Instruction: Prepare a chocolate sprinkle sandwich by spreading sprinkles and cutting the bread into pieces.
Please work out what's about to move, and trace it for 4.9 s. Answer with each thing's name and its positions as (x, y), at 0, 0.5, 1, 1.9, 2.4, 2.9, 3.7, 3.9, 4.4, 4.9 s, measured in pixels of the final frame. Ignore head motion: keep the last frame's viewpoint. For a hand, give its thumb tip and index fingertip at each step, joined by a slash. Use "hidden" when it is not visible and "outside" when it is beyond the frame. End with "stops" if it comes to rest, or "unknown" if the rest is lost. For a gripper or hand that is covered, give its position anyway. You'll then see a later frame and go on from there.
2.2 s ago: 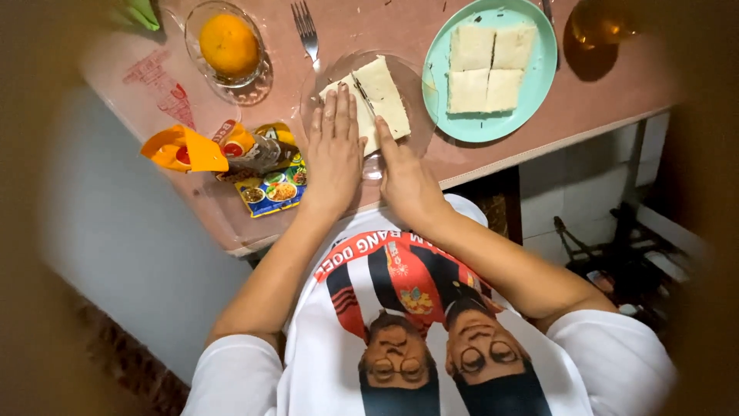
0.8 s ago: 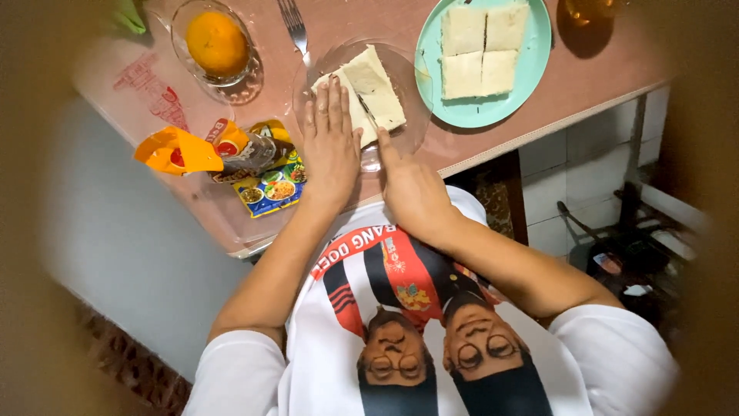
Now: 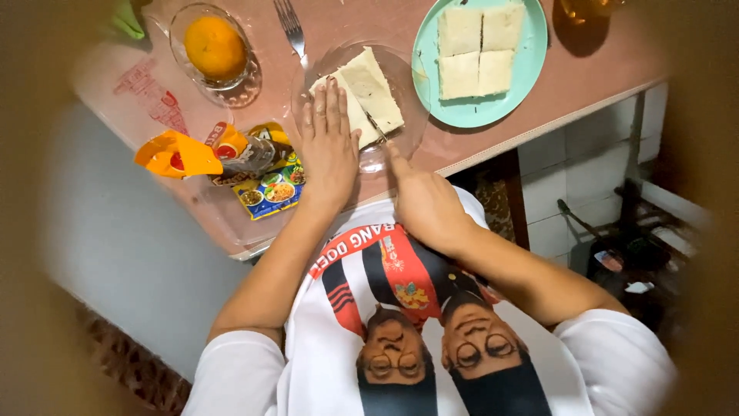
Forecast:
metal table knife: (383, 140) (387, 143) (391, 146) (396, 150) (405, 157) (425, 130) (364, 92) (361, 92) (351, 98) (345, 103)
left hand: (358, 130)/(338, 88) (358, 128)/(338, 86) (359, 128)/(337, 86) (372, 132)/(340, 88) (373, 133)/(342, 89) (374, 138)/(357, 105) (396, 144)/(367, 112) (397, 145)/(366, 112) (403, 148)/(369, 115) (399, 156)/(369, 121)
right hand: (408, 190)/(396, 140) (413, 202)/(401, 145) (420, 199)/(405, 149) (425, 197)/(410, 152) (430, 198)/(414, 156) (452, 150)/(454, 141) (408, 90)/(377, 75) (404, 89)/(372, 76) (396, 100)/(360, 84) (392, 110)/(350, 94)

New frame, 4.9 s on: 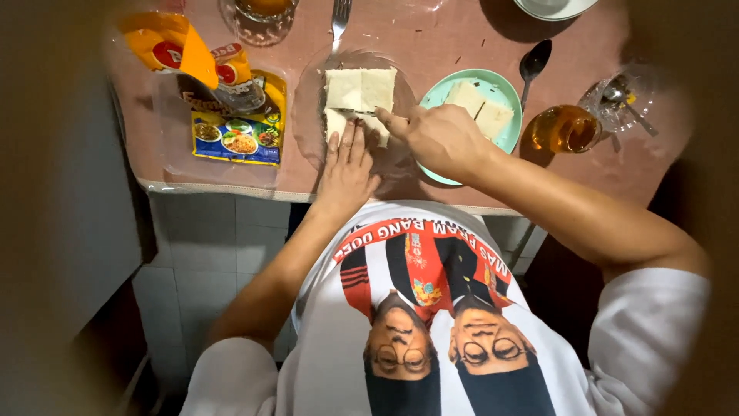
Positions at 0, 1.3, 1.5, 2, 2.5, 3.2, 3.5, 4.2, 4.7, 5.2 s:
metal table knife: (374, 113) (397, 117) (407, 119) (411, 121) (415, 121) (449, 143) (476, 149) (499, 135) (499, 127) (516, 124)
left hand: (379, 180)/(368, 140) (385, 175)/(372, 130) (386, 174)/(371, 129) (384, 174)/(370, 128) (386, 173)/(370, 127) (382, 169)/(366, 130) (407, 173)/(405, 126) (440, 174)/(444, 128) stops
right hand: (410, 137)/(382, 108) (436, 138)/(405, 113) (444, 141)/(412, 114) (447, 146)/(417, 119) (448, 147)/(420, 119) (462, 166)/(459, 162) (475, 178)/(466, 185) (492, 156)/(486, 161) (492, 150)/(492, 147) (499, 146)/(502, 143)

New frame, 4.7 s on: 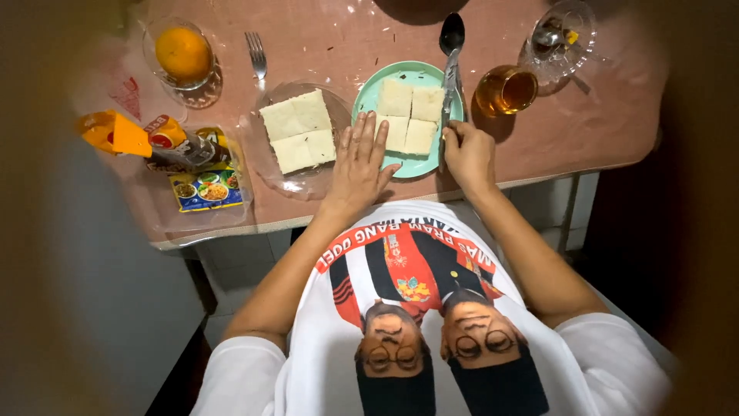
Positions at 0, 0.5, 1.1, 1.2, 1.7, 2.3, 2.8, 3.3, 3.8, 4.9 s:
metal table knife: (447, 104) (452, 99) (448, 64) stops
green cloth napkin: (102, 3) (102, 3) (102, 3) (102, 3) (102, 3) outside outside (225, 38) (337, 62) (450, 44)
left hand: (399, 167)/(383, 122) (398, 165)/(381, 120) (335, 161)/(297, 101) (295, 148)/(246, 85) (97, 26)/outside outside outside (186, 54)/(217, 5) (305, 61)/(332, 34) (385, 89)/(386, 29)
right hand: (448, 129)/(450, 124) (442, 126)/(446, 121) (330, 105)/(336, 101) (287, 87)/(295, 83) outside outside outside (256, 29)/outside (411, 107)/(386, 69) (497, 26)/(450, 15)

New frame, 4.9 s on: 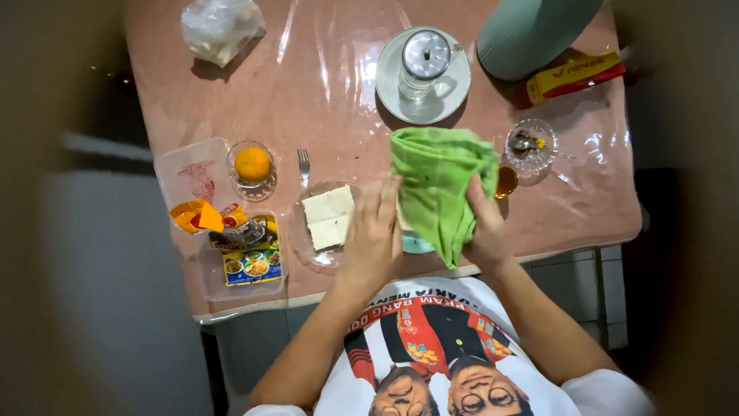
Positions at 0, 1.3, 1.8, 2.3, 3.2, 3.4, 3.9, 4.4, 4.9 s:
green cloth napkin: (441, 188) (426, 216) (401, 237) (418, 222) (328, 132) (323, 113) (313, 101) (323, 111) (323, 111)
left hand: (394, 220)/(393, 179) (407, 203)/(404, 200) (408, 219)/(404, 184) (398, 212)/(391, 178) (307, 132)/(294, 116) (303, 118)/(284, 100) (317, 122)/(290, 90) (350, 178)/(320, 129) (414, 247)/(375, 199)
right hand: (474, 179)/(439, 169) (437, 215)/(431, 197) (426, 263)/(402, 248) (442, 253)/(432, 219) (346, 98)/(354, 100) (343, 93)/(350, 78) (329, 115)/(342, 76) (356, 181)/(370, 133) (418, 251)/(434, 200)

